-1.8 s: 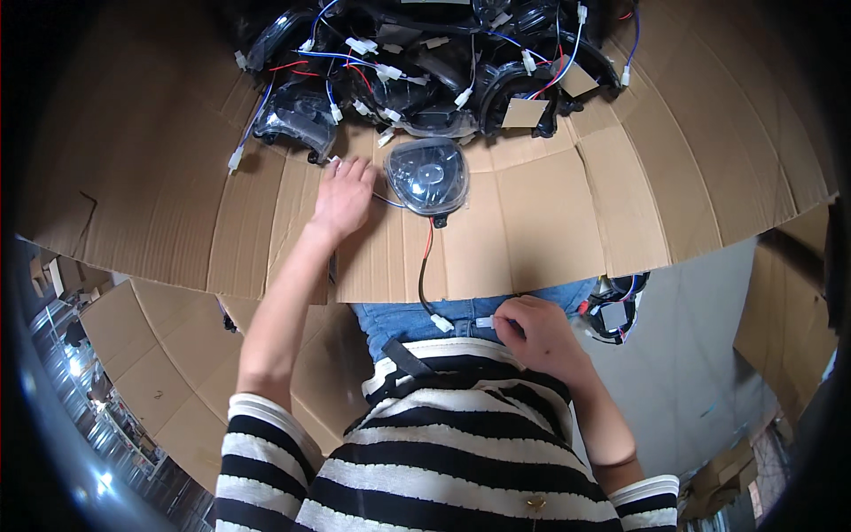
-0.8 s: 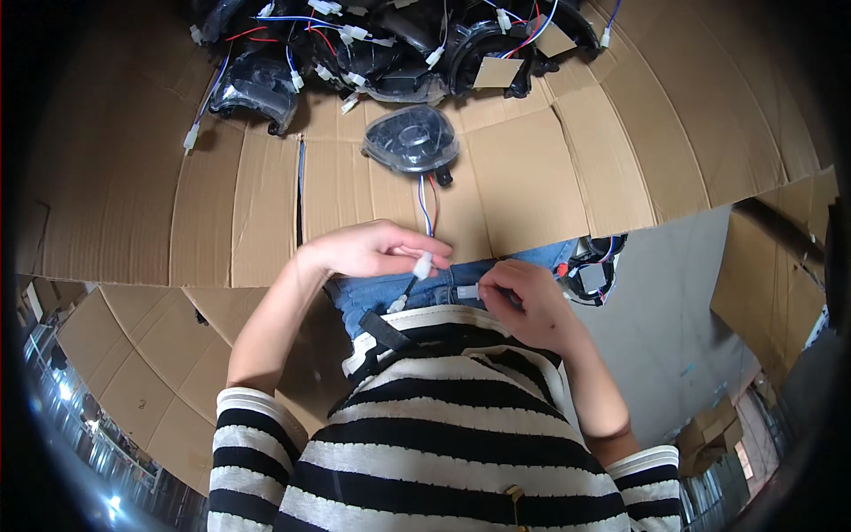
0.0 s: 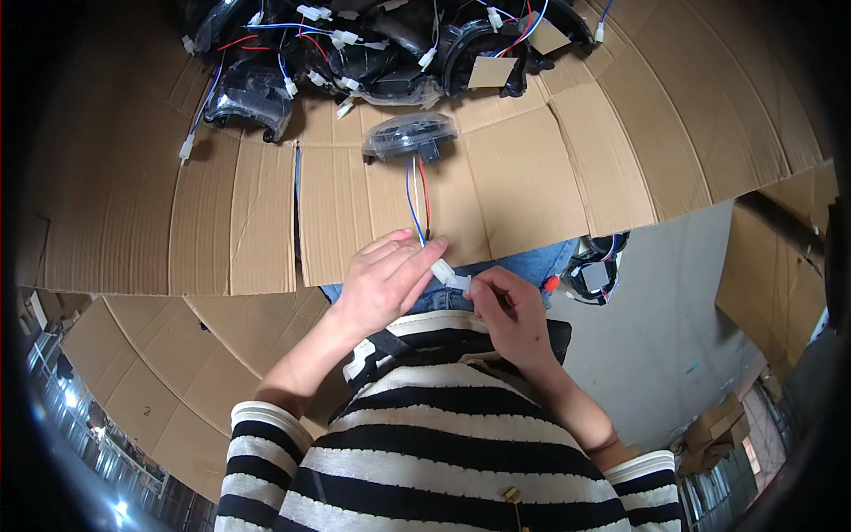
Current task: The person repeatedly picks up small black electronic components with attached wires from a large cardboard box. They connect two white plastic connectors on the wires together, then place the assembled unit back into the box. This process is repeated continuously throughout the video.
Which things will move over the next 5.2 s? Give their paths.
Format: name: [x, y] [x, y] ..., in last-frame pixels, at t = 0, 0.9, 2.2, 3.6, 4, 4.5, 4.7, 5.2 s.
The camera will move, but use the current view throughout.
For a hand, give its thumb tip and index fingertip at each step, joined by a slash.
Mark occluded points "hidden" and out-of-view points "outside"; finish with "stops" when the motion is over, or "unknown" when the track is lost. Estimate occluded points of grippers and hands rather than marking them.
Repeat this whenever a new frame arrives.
black LED lamp with clear lens and wires: [410, 137] [414, 173] hidden hidden hidden hidden hidden hidden
white test connector with cable: [460, 283] [539, 260] [530, 251] [547, 258] [553, 270] [567, 298] [574, 318] [586, 282]
left hand: [427, 271]/[440, 245] [301, 278]/[291, 251] outside [443, 399]/[444, 371] [443, 392]/[443, 365] [444, 378]/[445, 354] [448, 371]/[450, 347] [339, 449]/[356, 420]
right hand: [475, 286]/[471, 294] [544, 264]/[532, 272] [540, 256]/[533, 264] [558, 264]/[551, 273] [565, 277]/[559, 286] [578, 305]/[574, 311] [593, 320]/[591, 323] [593, 291]/[590, 295]

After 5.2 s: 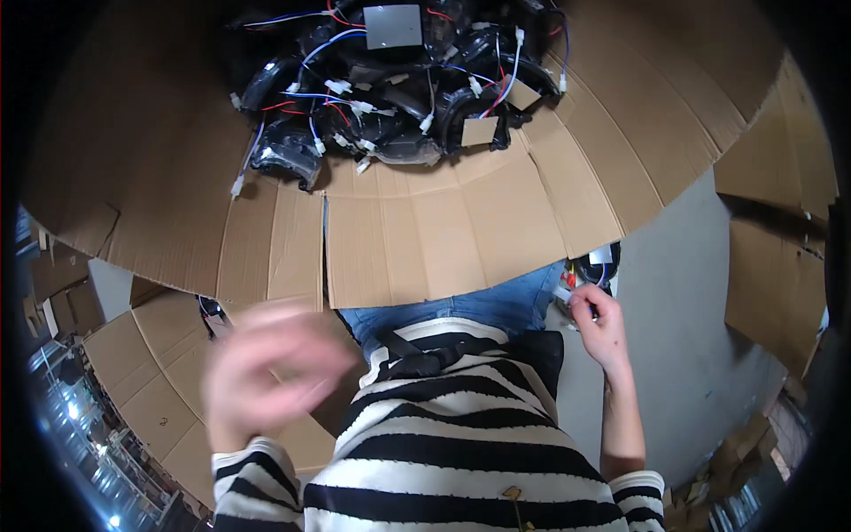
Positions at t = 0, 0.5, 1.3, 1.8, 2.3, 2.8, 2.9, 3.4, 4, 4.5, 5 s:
white test connector with cable: [562, 294] [537, 288] [529, 289] [506, 283] [512, 278] [505, 330] [483, 344] [481, 342] [494, 354] [472, 332] [473, 339]
left hand: [353, 397]/[367, 370] [461, 409]/[464, 395] [329, 518]/[368, 506] outside [461, 367]/[480, 353] [436, 349]/[425, 347] [440, 348]/[430, 344] [453, 328]/[447, 315] [468, 327]/[464, 318] [454, 273]/[450, 266] [433, 262]/[433, 252]
right hand: [570, 300]/[568, 304] [551, 295]/[549, 295] [540, 294]/[539, 295] [520, 288]/[518, 289] [522, 282]/[522, 286] [506, 335]/[506, 329] [496, 355]/[496, 343] [489, 354]/[494, 341] [502, 367]/[507, 358] [483, 346]/[483, 335] [487, 352]/[485, 338]

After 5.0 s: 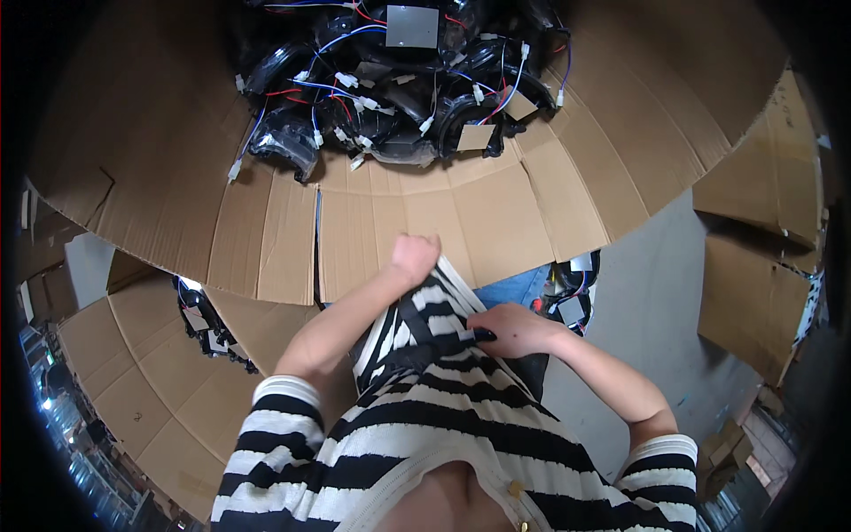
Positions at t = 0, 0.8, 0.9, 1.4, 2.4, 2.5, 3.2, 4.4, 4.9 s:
white test connector with cable: [467, 334] [473, 321] [496, 330] [542, 477] [525, 308] [519, 309] [490, 323] [514, 325] [469, 330]
black LED lamp with clear lens and wires: [469, 126] [469, 126] [469, 126] [469, 126] [469, 126] [469, 126] [469, 126] [488, 137] [438, 215]
left hand: [428, 260]/[429, 251] [424, 289]/[419, 283] [423, 303]/[419, 295] [338, 503]/[370, 508] [448, 438]/[480, 417] [436, 480]/[475, 455] outside [497, 144]/[491, 139] [443, 269]/[448, 249]
right hand: [480, 347]/[478, 334] [480, 329]/[483, 318] [497, 342]/[506, 333] [575, 503]/[565, 503] [538, 319]/[530, 317] [526, 315]/[516, 311] [499, 325]/[495, 321] [522, 328]/[515, 330] [479, 334]/[478, 330]

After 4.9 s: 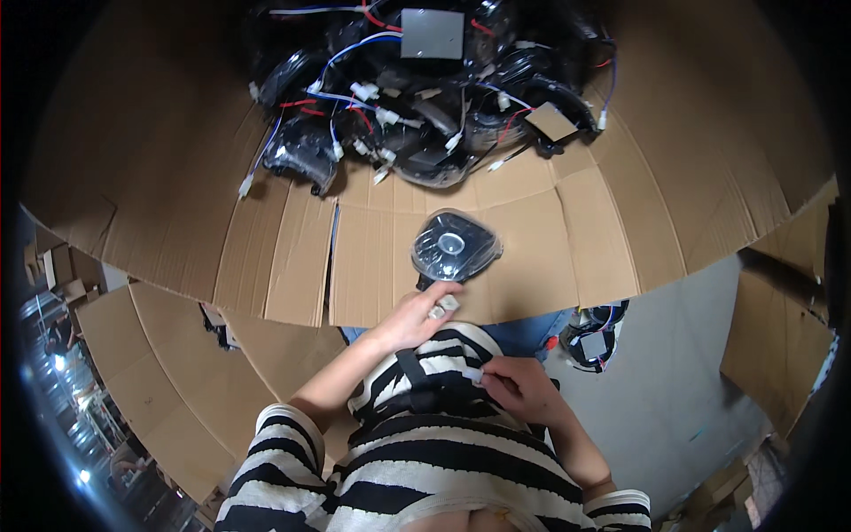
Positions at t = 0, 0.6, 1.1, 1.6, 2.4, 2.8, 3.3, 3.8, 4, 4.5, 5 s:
white test connector with cable: [473, 375] [458, 350] [477, 339] [484, 358] [472, 373] [477, 359] [475, 358] [482, 351] [487, 351] [489, 346] [490, 343]
black LED lamp with clear lens and wires: [455, 246] [438, 255] [438, 257] [433, 259] [437, 264] [433, 260] [186, 354] hidden hidden hidden hidden
black LED lamp with clear lens and wires: [432, 35] [432, 35] [432, 35] [432, 35] [432, 35] [432, 35] [432, 35] [432, 35] [425, 40] [414, 143] [441, 219]
left hand: [456, 304]/[464, 283] [439, 343]/[450, 320] [447, 345]/[458, 313] [426, 336]/[441, 330] [412, 345]/[411, 360] [402, 339]/[409, 351] [114, 401]/[117, 392] [342, 96]/[370, 83] [399, 33]/[402, 52] [397, 121]/[400, 133] [391, 212]/[407, 216]
right hand: [484, 381]/[483, 376] [469, 357]/[471, 360] [487, 348]/[488, 349] [494, 362]/[493, 364] [478, 375]/[480, 371] [497, 365]/[497, 361] [491, 363]/[494, 363] [493, 358]/[494, 355] [496, 360]/[496, 357] [498, 350]/[494, 341] [498, 348]/[498, 348]

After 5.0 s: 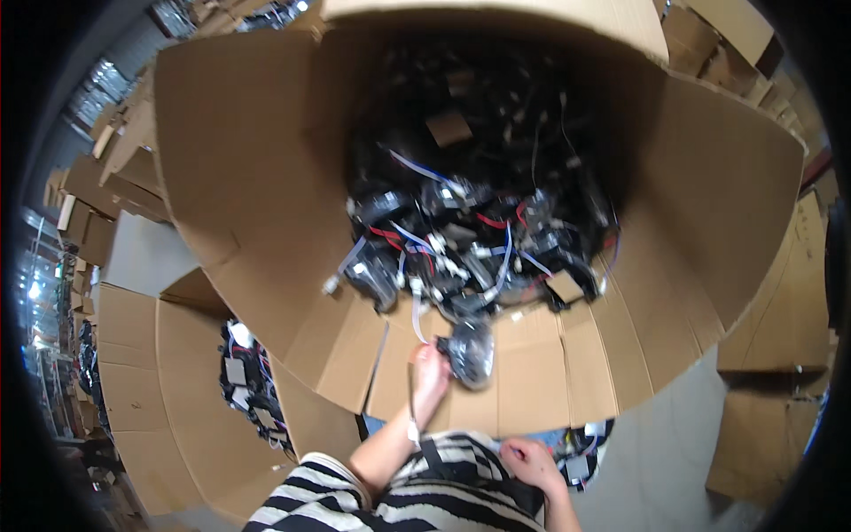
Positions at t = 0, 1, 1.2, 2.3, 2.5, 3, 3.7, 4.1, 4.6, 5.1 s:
white test connector with cable: [497, 447] [474, 457] [462, 458] [455, 448] [475, 445] [478, 437] hidden hidden hidden [461, 438]
black LED lamp with clear lens and wires: [469, 352] [451, 361] [451, 381] [451, 391] [452, 390] [446, 383] stops
left hand: [433, 339]/[445, 345] [444, 400]/[445, 379] [442, 438]/[449, 415] [446, 448]/[449, 458] [441, 429]/[456, 433] [435, 424]/[444, 422] [443, 419]/[452, 420] stops
right hand: [503, 451]/[503, 451] [481, 462]/[484, 459] [473, 462]/[475, 460] [465, 453]/[465, 452] [485, 453]/[485, 452] [487, 443]/[483, 439] [473, 443]/[467, 437] [471, 442]/[465, 439] stops

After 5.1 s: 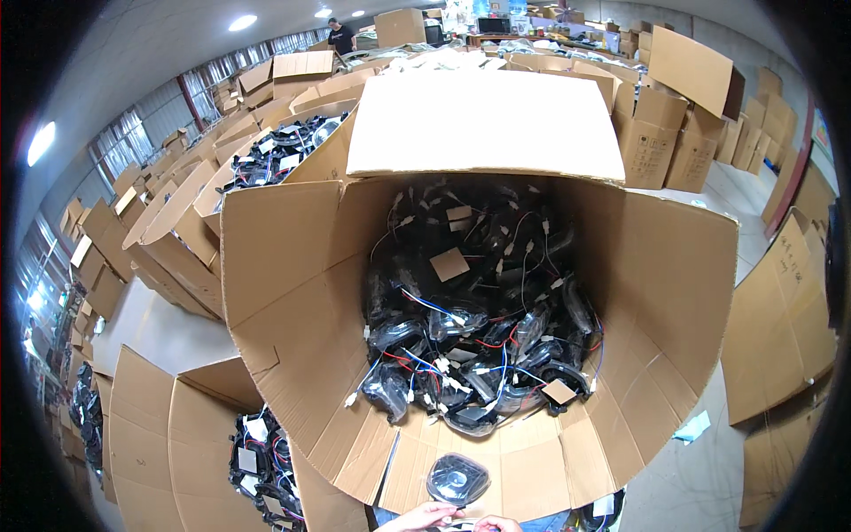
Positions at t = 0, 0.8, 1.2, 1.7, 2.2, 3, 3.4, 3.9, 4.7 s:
white test connector with cable: [468, 527] [467, 528] [476, 530] [484, 529] outside [496, 527] stops
black LED lamp with clear lens and wires: [456, 480] [457, 479] [459, 478] [461, 474] [463, 472] [262, 474] hidden hidden hidden
black LED lamp with clear lens and wires: [386, 394] [386, 394] [386, 394] [386, 394] [386, 394] [386, 394] [386, 394] [389, 396] [445, 432]
left hand: [456, 511]/[462, 513] [452, 512]/[462, 516] [448, 520]/[459, 521] [447, 528]/[458, 527] [453, 530]/[462, 529] [212, 451]/[217, 451] [362, 467]/[363, 457] [379, 388]/[367, 386] [412, 398]/[401, 406]
right hand: [477, 529]/[467, 528] [476, 529]/[468, 523] outside [492, 530]/[491, 531] outside [502, 527]/[502, 528] stops

